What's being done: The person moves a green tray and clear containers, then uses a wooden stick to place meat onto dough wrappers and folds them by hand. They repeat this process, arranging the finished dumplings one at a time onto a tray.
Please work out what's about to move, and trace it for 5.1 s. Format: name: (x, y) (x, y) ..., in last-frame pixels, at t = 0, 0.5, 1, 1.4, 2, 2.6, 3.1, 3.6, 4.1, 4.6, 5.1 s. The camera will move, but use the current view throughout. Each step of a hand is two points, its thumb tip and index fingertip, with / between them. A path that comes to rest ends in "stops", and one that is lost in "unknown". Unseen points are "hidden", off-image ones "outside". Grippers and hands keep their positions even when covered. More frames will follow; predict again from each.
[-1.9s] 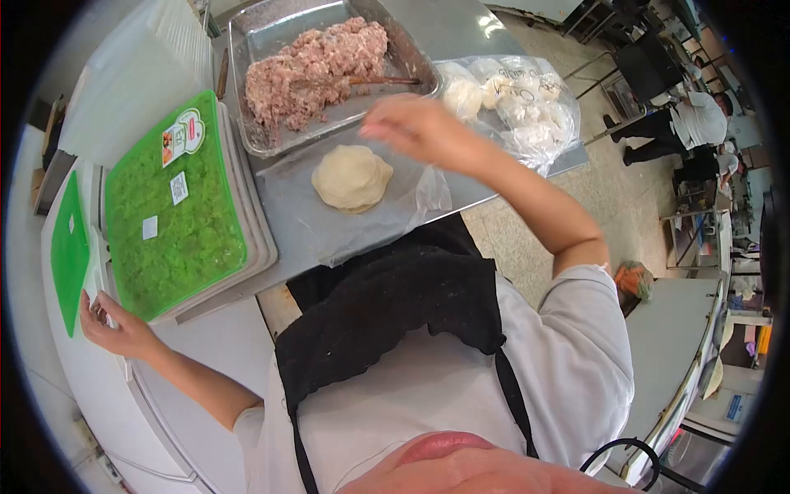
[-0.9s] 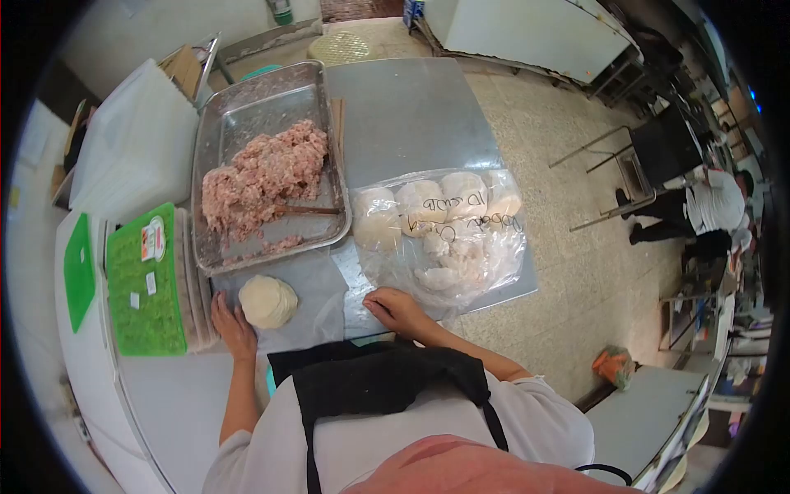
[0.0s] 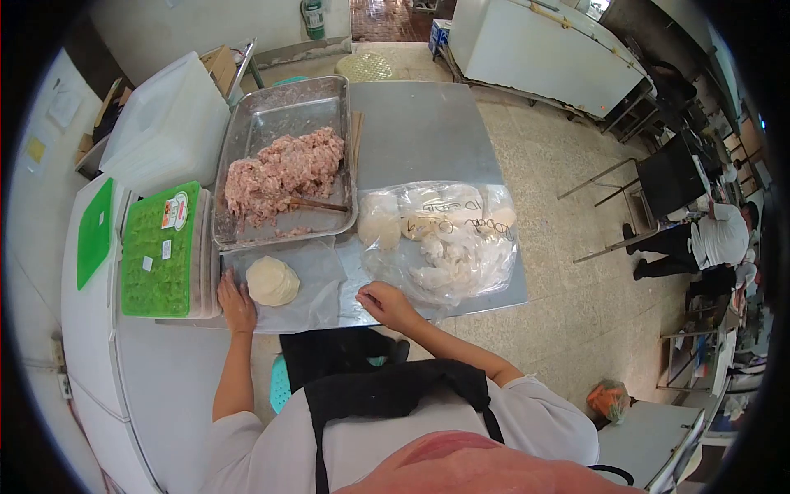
left hand: (242, 281)/(229, 265) (241, 281)/(228, 264) (240, 282)/(229, 267) (238, 282)/(225, 267) (237, 283)/(229, 266) (250, 363)/(255, 342) (262, 352)/(274, 333) (275, 353)/(286, 342) (277, 355)/(287, 350) (249, 375)/(262, 354) (297, 351)/(294, 353)
right hand: (360, 296)/(363, 294) (356, 300)/(361, 295) (354, 300)/(360, 296) (352, 303)/(357, 298) (372, 319)/(370, 312) (397, 384)/(393, 377) (385, 369)/(387, 368) (402, 368)/(398, 364) (396, 381)/(388, 378) (376, 360)/(369, 360) (375, 355)/(372, 355)

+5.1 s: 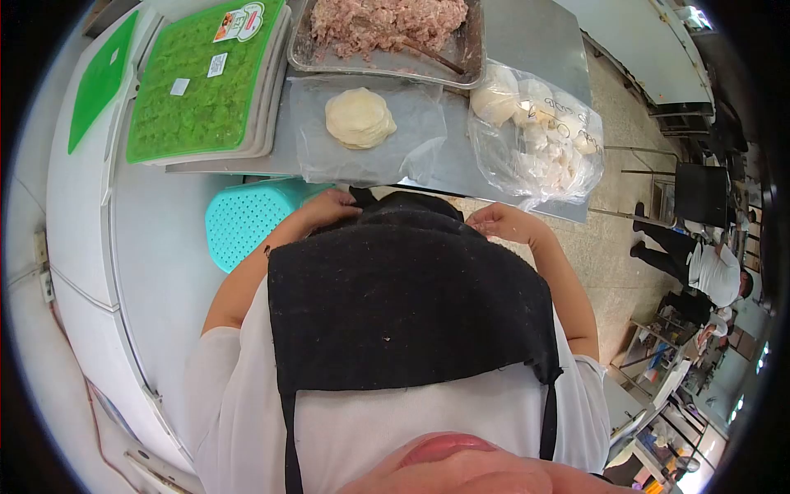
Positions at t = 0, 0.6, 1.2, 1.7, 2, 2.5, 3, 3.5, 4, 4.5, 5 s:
left hand: (360, 209)/(351, 211) (323, 202)/(316, 206) (280, 215)/(294, 204) (257, 153)/(278, 137) (265, 149)/(286, 137) (258, 152)/(279, 132) (265, 148)/(287, 128) (267, 146)/(287, 128) (285, 138)/(306, 119) (292, 135)/(312, 114) (298, 135)/(318, 114)
right hand: (472, 228)/(463, 227) (461, 208)/(453, 213) (504, 206)/(498, 207) (488, 292)/(478, 293) (475, 322)/(466, 316) (475, 310)/(462, 304) (502, 287)/(485, 275) (472, 273)/(458, 269) (464, 285)/(463, 267) (456, 292)/(459, 264) (460, 278)/(462, 252)

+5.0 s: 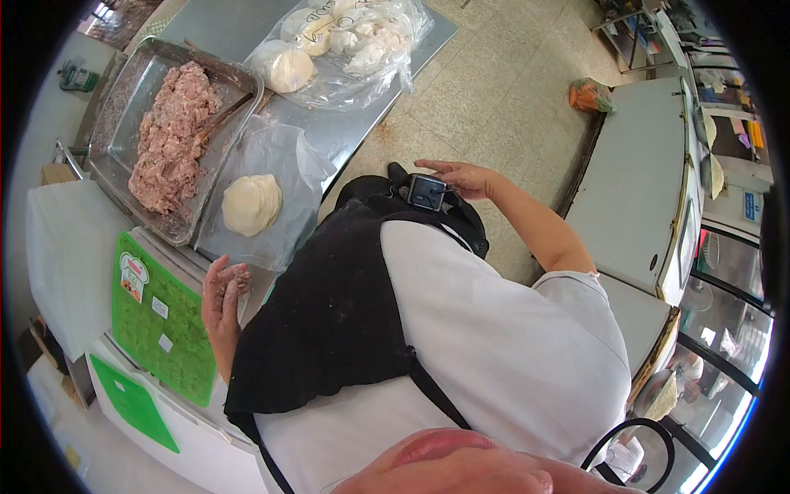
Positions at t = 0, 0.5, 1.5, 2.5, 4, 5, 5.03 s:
wooden stick: (226, 114) (226, 114) (226, 114) (226, 114) (199, 141) (151, 86) (151, 85)
left hand: (232, 278)/(224, 252) (232, 277)/(223, 251) (233, 259)/(226, 233) (236, 247)/(228, 223) (248, 200)/(235, 203) (236, 216)/(231, 210) (235, 215)/(230, 211)
right hand: (436, 180)/(416, 164) (452, 189)/(426, 171) (467, 187)/(448, 172) (474, 186)/(463, 198) (206, 124)/(207, 123) (166, 55)/(170, 53) (165, 54)/(170, 51)

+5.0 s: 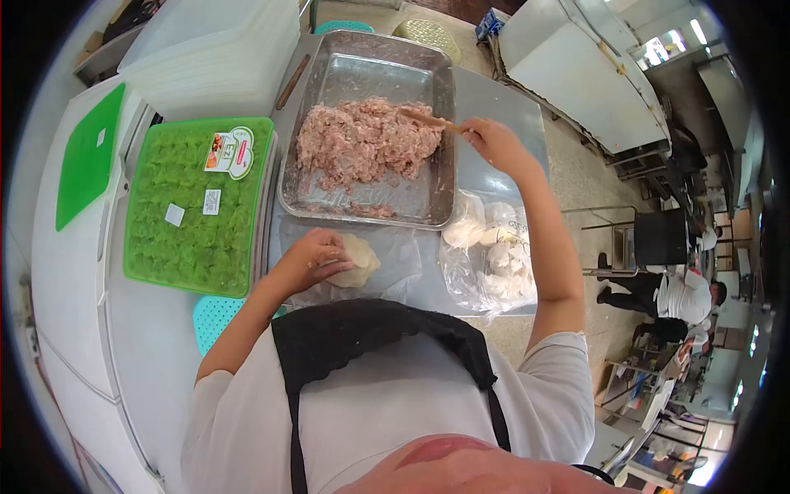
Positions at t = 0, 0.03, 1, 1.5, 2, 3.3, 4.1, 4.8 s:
green-lidded container: (195, 206) (195, 206) (195, 206) (195, 206) (197, 204) (521, 130) (486, 132) (516, 126)
wooden stick: (432, 120) (431, 116) hidden hidden (452, 189) stops
left hand: (344, 266)/(345, 257) (344, 264)/(344, 257) (354, 247)/(349, 241) (306, 264)/(301, 243) (123, 255)/(129, 247) (503, 111)/(494, 103) (514, 143)/(504, 114) (130, 249)/(120, 246)
right hand: (465, 130)/(464, 128) (464, 125)/(464, 124) (421, 182)/(430, 185) (430, 190)/(438, 193) (262, 274)/(259, 223) (604, 191)/(589, 177) (547, 172)/(547, 162) (460, 166)/(441, 139)

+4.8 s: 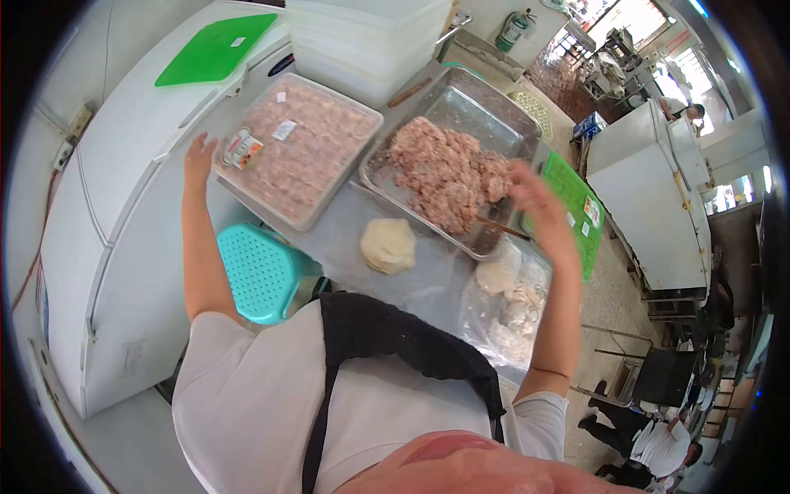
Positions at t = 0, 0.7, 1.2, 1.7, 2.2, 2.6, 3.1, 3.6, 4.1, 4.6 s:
clear lidded container of dumplings: (298, 148) (291, 142) (346, 143) (578, 218) (590, 222) (580, 215) stops
clear lidded container of dumplings: hidden hidden (291, 139) (291, 139) (291, 139) (291, 139) (291, 139) (291, 139) (305, 156) (306, 161)
left hand: (215, 134)/(206, 129) (211, 150)/(221, 144) (216, 143)/(233, 137) (535, 149)/(533, 151) (567, 197)/(564, 186) (542, 203)/(542, 190) (544, 213)/(539, 197) (434, 141)/(431, 120) (275, 157)/(267, 139) (226, 149)/(227, 150)
right hand: (519, 190)/(512, 167) (309, 197)/(314, 190) (416, 198)/(414, 172) (624, 287)/(608, 274) (619, 273)/(608, 264) (612, 261)/(599, 258) (607, 256)/(600, 259) (605, 253)/(598, 260) (601, 250)/(605, 254) (341, 228)/(340, 218)

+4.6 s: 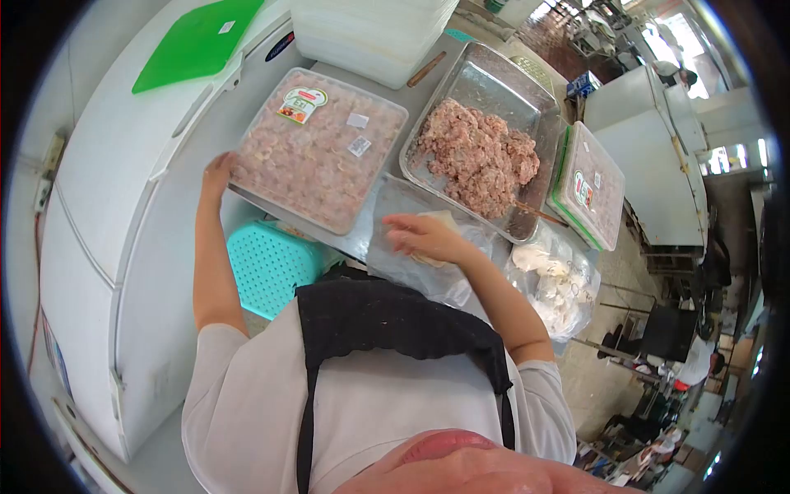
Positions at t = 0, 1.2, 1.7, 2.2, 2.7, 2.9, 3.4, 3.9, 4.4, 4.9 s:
clear lidded container of dumplings: (317, 148) (483, 162) (615, 223) (608, 188) (600, 187) (602, 185) (613, 186) stops
left hand: (233, 151)/(232, 150) (335, 190)/(342, 158) (614, 191)/(605, 179) (576, 182)/(575, 166) (574, 176)/(573, 156) (549, 123)/(542, 104) (387, 48)/(387, 24) (176, 207)/(176, 195) (286, 81)/(286, 67) (437, 4)/outside
right hand: (394, 232)/(386, 218) (571, 253)/(572, 207) (632, 282)/(624, 267) (625, 227)/(624, 221) (626, 235)/(623, 230) (626, 234)/(626, 232) (579, 162)/(582, 148) (560, 152)/(567, 137) (577, 246)/(574, 248) (581, 259)/(587, 242)

